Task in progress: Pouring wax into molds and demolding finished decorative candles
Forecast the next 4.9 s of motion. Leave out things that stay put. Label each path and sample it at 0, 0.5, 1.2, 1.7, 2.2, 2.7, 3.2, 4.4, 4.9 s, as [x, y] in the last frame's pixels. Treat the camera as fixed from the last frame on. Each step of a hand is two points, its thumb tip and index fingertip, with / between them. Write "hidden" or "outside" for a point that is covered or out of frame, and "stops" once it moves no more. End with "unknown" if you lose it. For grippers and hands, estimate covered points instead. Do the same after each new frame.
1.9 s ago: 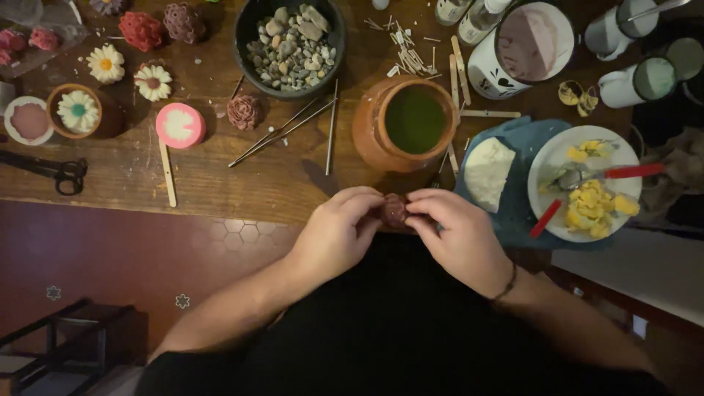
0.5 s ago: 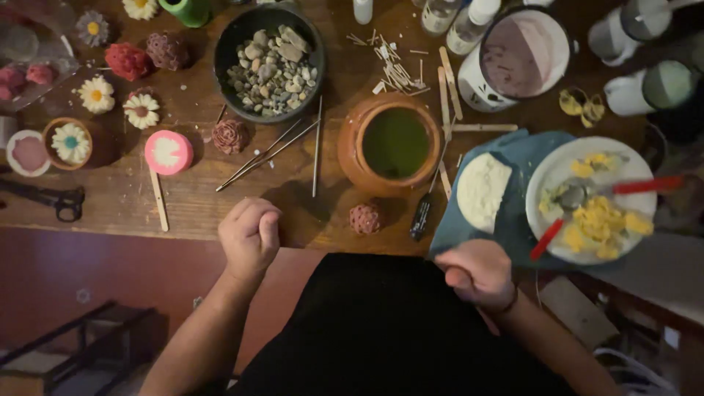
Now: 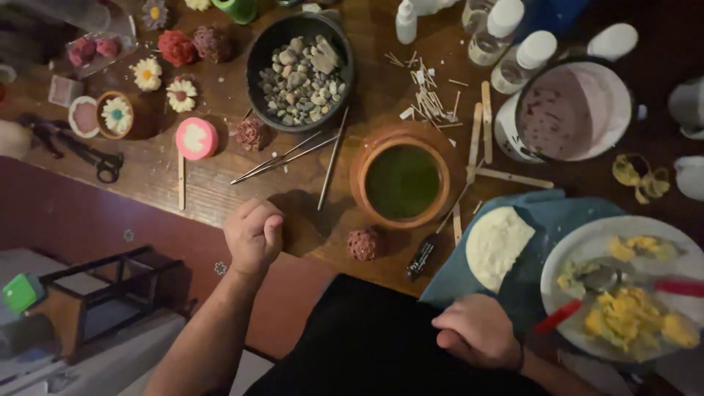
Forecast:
left hand: [275, 216]/[280, 222] [274, 217]/[280, 222] [265, 219]/[274, 225] [227, 213]/[249, 237] [233, 220]/[248, 241] [234, 219]/[249, 240] [236, 220]/[250, 237] [247, 216]/[253, 238] [315, 258]/[319, 242]
right hand: [442, 340]/[433, 324] [439, 328]/[434, 322] [441, 317]/[437, 305] [372, 290]/[396, 256] [339, 268]/[352, 225] [348, 267]/[353, 228] [355, 259]/[350, 230] [343, 259]/[349, 230] [375, 277]/[386, 250]

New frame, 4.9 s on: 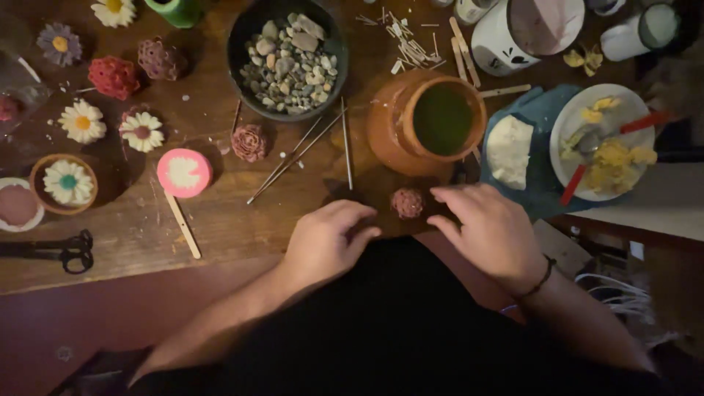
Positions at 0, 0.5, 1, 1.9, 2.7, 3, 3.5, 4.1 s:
dusty-pink wax succulent candle: [407, 202] [410, 204] [410, 202] [411, 203] [444, 205] [482, 179] [489, 116] [464, 119]
left hand: [380, 229]/[376, 213] [392, 216]/[394, 200] [396, 218]/[397, 196] [399, 221]/[398, 198] [429, 224]/[430, 197] [461, 204]/[458, 173] [473, 135]/[479, 96] [444, 136]/[442, 114]
right hand: [435, 221]/[434, 193] [430, 210]/[429, 195] [428, 211]/[426, 196] [426, 212]/[424, 195] [467, 213]/[463, 193] [496, 192]/[500, 166] [511, 121]/[505, 94] [484, 131]/[471, 103]

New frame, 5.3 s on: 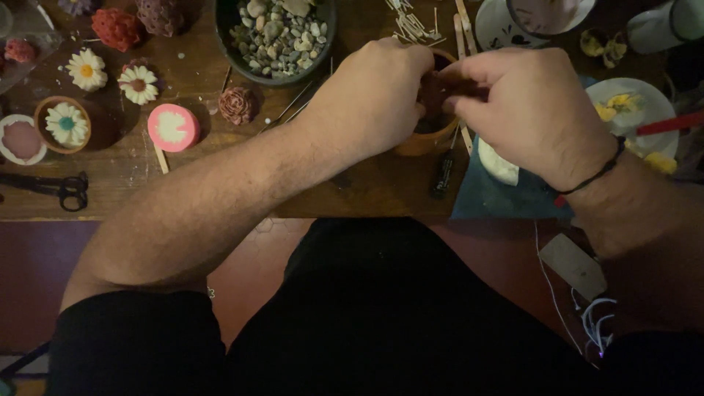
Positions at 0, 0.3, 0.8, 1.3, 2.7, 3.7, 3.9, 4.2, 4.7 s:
dusty-pink wax succulent candle: [433, 93] [434, 94] [436, 95] [433, 93] [429, 99] [424, 106] stops
left hand: [410, 104]/[421, 81] [415, 103]/[418, 82] [409, 99]/[409, 85] [331, 140]/[327, 130] [312, 171]/[310, 164] [311, 169]/[310, 164] [313, 170]/[310, 165] [341, 174]/[331, 147] [398, 160]/[395, 105]
right hand: [451, 100]/[436, 76] [450, 104]/[434, 79] [477, 85]/[472, 61] [489, 102]/[492, 80] [449, 104]/[454, 81] [500, 135]/[500, 138] [478, 182]/[472, 186] [453, 213]/[451, 209] [456, 213]/[452, 209]

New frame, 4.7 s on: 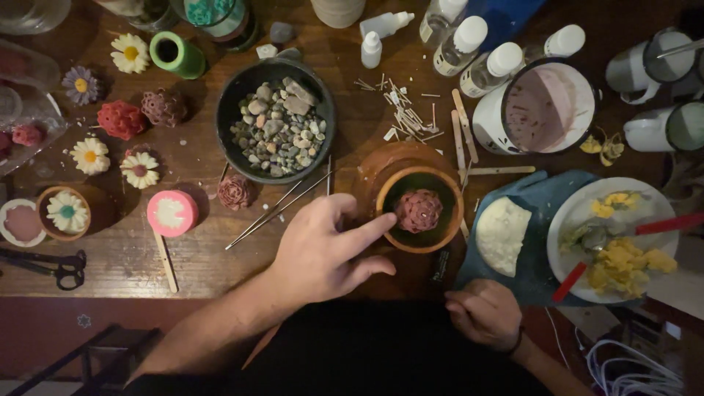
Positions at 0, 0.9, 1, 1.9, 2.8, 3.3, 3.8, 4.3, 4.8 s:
left hand: [391, 270]/[389, 218] [396, 262]/[392, 211] [396, 263]/[392, 211] [352, 272]/[327, 266] [295, 284]/[267, 293] stops

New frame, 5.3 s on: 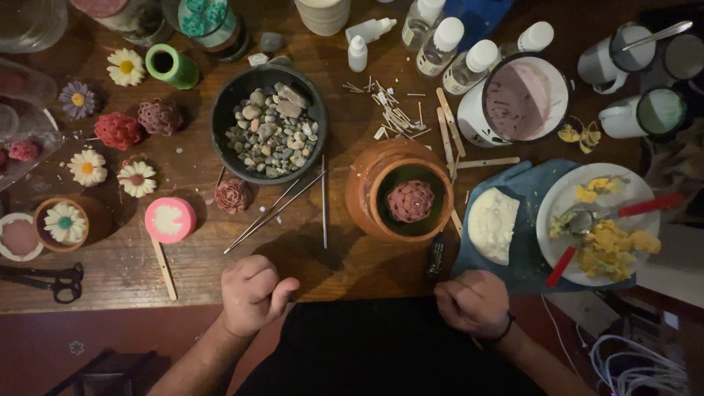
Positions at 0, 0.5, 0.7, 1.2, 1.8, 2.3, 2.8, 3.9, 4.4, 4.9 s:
left hand: [295, 281]/[268, 292] [295, 281]/[268, 292] [295, 281]/[267, 293] [294, 283]/[266, 293] [294, 282]/[268, 293] [295, 281]/[267, 292] [294, 282]/[266, 292] [294, 279]/[265, 296] [261, 340]/[231, 346] [179, 353]/[178, 329]
right hand: [438, 289]/[441, 288] [438, 289]/[440, 288] [437, 288]/[441, 288] [438, 288]/[441, 288] [437, 287]/[441, 288] [437, 289]/[440, 287] [437, 288]/[439, 287] [446, 282]/[442, 284] [475, 290]/[463, 300] [450, 275]/[426, 258]

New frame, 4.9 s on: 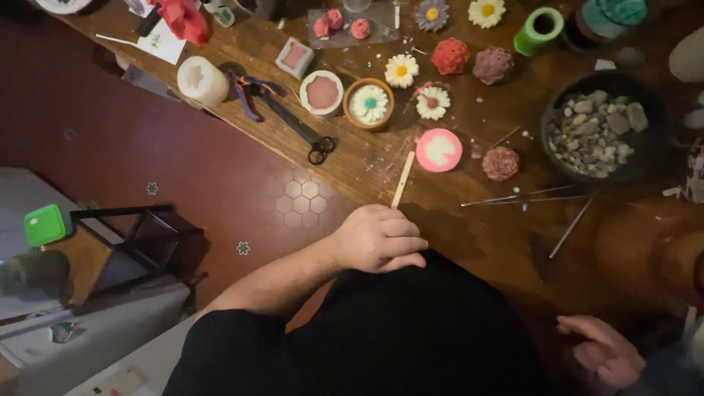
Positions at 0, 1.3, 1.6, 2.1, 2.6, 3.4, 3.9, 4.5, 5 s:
left hand: [424, 265]/[426, 245] [421, 227]/[437, 150] [422, 228]/[438, 149] [420, 229]/[439, 157] [406, 226]/[416, 203] [312, 230]/[304, 217] [281, 122]/[272, 67] [279, 110]/[276, 50] [311, 119]/[309, 65]
right hand: [580, 346]/[560, 317] [584, 334]/[572, 311] [588, 336]/[576, 313] [584, 338]/[571, 311] [579, 327]/[562, 300] [564, 304]/[571, 282] unknown

